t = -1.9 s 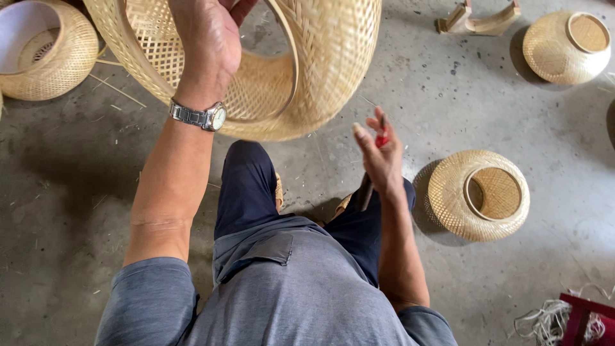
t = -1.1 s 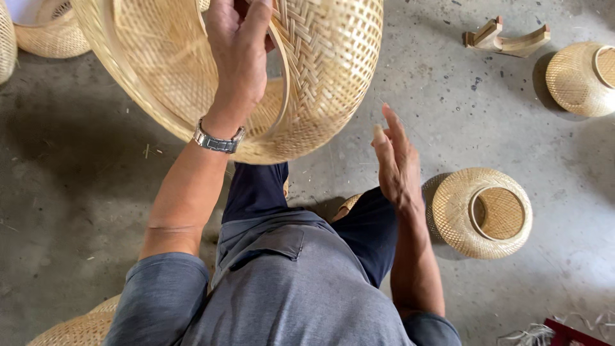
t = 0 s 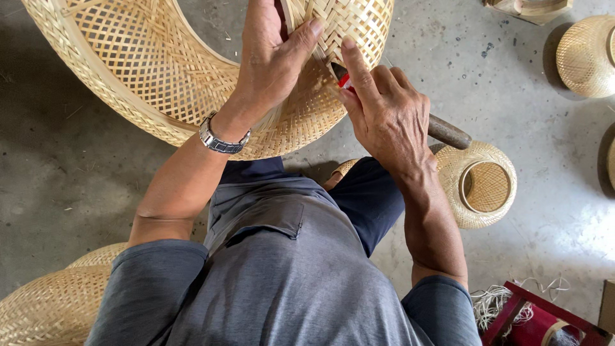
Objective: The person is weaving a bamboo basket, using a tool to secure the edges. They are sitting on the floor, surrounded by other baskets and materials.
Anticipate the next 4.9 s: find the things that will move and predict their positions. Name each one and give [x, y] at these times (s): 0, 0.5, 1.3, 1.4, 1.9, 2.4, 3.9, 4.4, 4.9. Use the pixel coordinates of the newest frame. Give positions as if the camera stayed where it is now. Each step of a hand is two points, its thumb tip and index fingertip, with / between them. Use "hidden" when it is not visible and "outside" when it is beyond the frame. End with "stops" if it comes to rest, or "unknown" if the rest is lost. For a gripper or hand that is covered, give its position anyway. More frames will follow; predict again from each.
large woven bamboo basket: [207, 53] [210, 55] [209, 55] [212, 56] [210, 50] [208, 48] [306, 27] [300, 14] [285, 15]
knife with red-wrapped blade and dark handle: [396, 108] [398, 109] [422, 105] [403, 122] [394, 109] [396, 107] [398, 123] [383, 122] [368, 127]
left hand: [318, 26]/outside [319, 31]/outside [310, 25]/[298, 12] [310, 24]/[301, 11] [321, 25]/outside [320, 25]/outside unknown
right hand: [338, 94]/[350, 41] [337, 89]/[327, 56] [411, 77]/[442, 45] [370, 94]/[406, 56] [335, 92]/[357, 43] [336, 91]/[344, 42] [361, 99]/[417, 58] [354, 99]/[387, 62] [343, 105]/[367, 71]

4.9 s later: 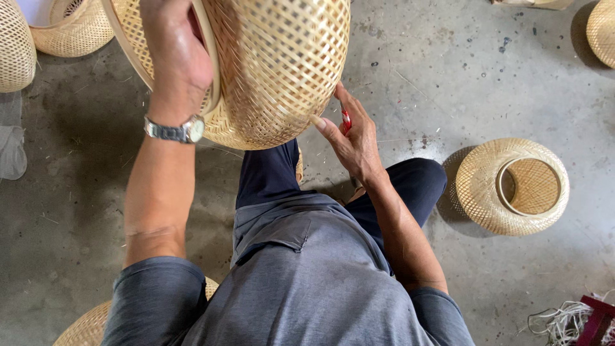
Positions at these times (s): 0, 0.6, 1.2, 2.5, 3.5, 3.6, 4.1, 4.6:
large woven bamboo basket: [245, 53] [230, 51] [193, 52] hidden [176, 72] [140, 72] [176, 72] [214, 16]
knife with red-wrapped blade and dark handle: [349, 136] [400, 112] [386, 145] [491, 117] [525, 38] outside outside [361, 68]
left hand: outside/[205, 8] [253, 91]/[284, 70] outside unknown
right hand: [318, 121]/[340, 84] [356, 134]/[413, 46] [355, 127]/[390, 87] [503, 107]/[497, 107] [524, 28]/[517, 24] outside outside [347, 52]/[341, 67]

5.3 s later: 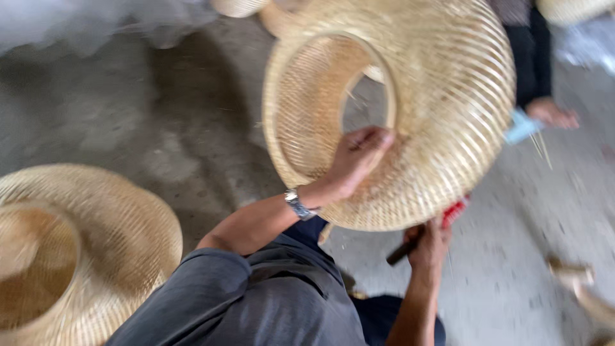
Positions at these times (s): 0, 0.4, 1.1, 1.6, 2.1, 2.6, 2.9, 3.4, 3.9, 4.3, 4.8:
large woven bamboo basket: [389, 108] [375, 114] [400, 131] [403, 118] [391, 115] [359, 109] [350, 108] [361, 109] [361, 106] [387, 118] [379, 111]
knife with red-wrapped blade and dark handle: [432, 229] [506, 231] [507, 248] [470, 241] [456, 234] [419, 222] [413, 225] [435, 249] [409, 227] [405, 226] [478, 260]
left hand: [387, 135]/[396, 142] [404, 159]/[402, 169] [425, 66]/[435, 66] [452, 81]/[461, 83] [431, 95]/[437, 96] [417, 146]/[418, 144] [417, 160]/[414, 158] [425, 179]/[421, 170] [427, 194]/[423, 185] [456, 139]/[459, 105] [437, 140]/[419, 84]
right hand: [434, 212]/[428, 215] [480, 209]/[533, 199] [471, 234]/[502, 213] [478, 228]/[466, 212] [448, 219]/[462, 206] [404, 206]/[423, 195] [399, 211]/[407, 204] [426, 228]/[434, 221] [383, 208]/[421, 204] [393, 207]/[424, 199] [474, 243]/[478, 232]

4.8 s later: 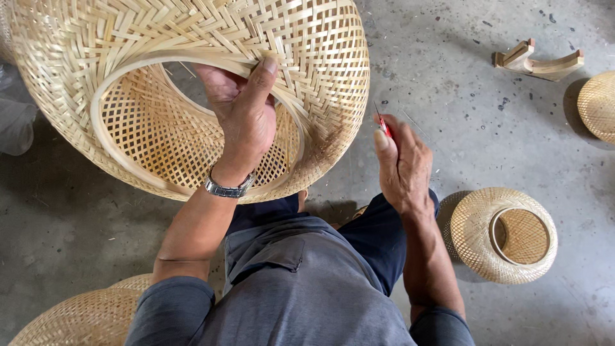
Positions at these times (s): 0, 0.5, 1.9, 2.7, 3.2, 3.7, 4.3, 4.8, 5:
large woven bamboo basket: [192, 86] [188, 102] [174, 114] [172, 111] [199, 110] [190, 104] [193, 102] [180, 105] [181, 104]
knife with red-wrapped blade and dark handle: [394, 144] [372, 150] [331, 160] [354, 151] [384, 134] [393, 126] [365, 147] [348, 159] [359, 142]
left hand: [268, 72]/[207, 30] [238, 70]/[195, 11] [277, 91]/[219, 72] [264, 79]/[190, 53] [254, 58]/[214, 15] [259, 60]/[221, 17] [265, 63]/[230, 25] [259, 60]/[215, 20] [255, 63]/[215, 22]
right hand: [379, 134]/[381, 119] [346, 141]/[356, 110] [316, 122]/[327, 84] [336, 109]/[335, 87] [335, 128]/[344, 78] [321, 120]/[304, 83] [319, 132]/[312, 105] [306, 146]/[299, 120] [335, 122]/[339, 95]

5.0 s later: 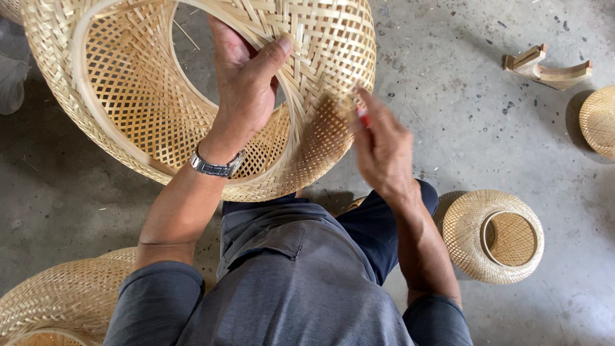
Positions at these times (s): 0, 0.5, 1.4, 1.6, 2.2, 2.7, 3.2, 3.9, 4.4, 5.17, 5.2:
large woven bamboo basket: [202, 82] [258, 79] [224, 61] [224, 61] [208, 66] [211, 70] [211, 71] [265, 60] [222, 55] [216, 70] [219, 70]
knife with red-wrapped blade and dark handle: [377, 139] [408, 131] [361, 160] [369, 156] [361, 165] [356, 144] [356, 147] [425, 121] [401, 147] [383, 155] [377, 156]
left hand: [283, 46]/outside outside [294, 39]/[301, 19] [299, 57]/[304, 26] [287, 78]/[241, 28] [281, 81]/[237, 33] [281, 83]/[243, 34] outside outside [312, 64]/[312, 50] [318, 67]/[319, 54]
right hand: [354, 116]/[361, 88] [381, 110]/[402, 68] [352, 129]/[357, 109] [353, 129]/[372, 110] [354, 129]/[359, 99] [327, 117]/[334, 97] [326, 116]/[334, 99] [381, 124]/[431, 49] [375, 117]/[408, 89] [348, 130]/[370, 118] [345, 130]/[366, 119]

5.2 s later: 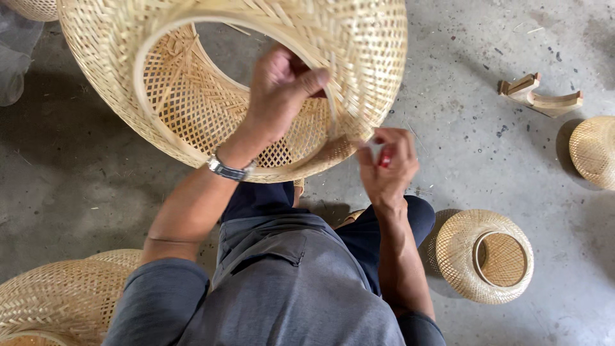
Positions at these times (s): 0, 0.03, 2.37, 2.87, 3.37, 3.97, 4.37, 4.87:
large woven bamboo basket: [233, 72] [236, 72] [215, 85] [218, 85] [221, 89] [223, 89] [220, 87] [205, 73]
knife with red-wrapped blade and dark handle: [386, 163] [381, 164] [419, 146] [414, 137] [409, 136] [397, 152] [397, 152] [386, 147]
left hand: [326, 72]/[327, 59] [332, 76]/[333, 62] [298, 22]/[302, 36] [315, 30]/[317, 36] [314, 33]/[326, 30] [317, 26]/[308, 41] [307, 25]/[298, 37] [305, 52]/[288, 19]
right hand: [353, 138]/[375, 127] [350, 137]/[372, 127] [354, 129]/[360, 87] [344, 125]/[346, 76] [355, 119]/[333, 96] [350, 130]/[336, 103] [360, 121]/[365, 96] [363, 120]/[379, 111]

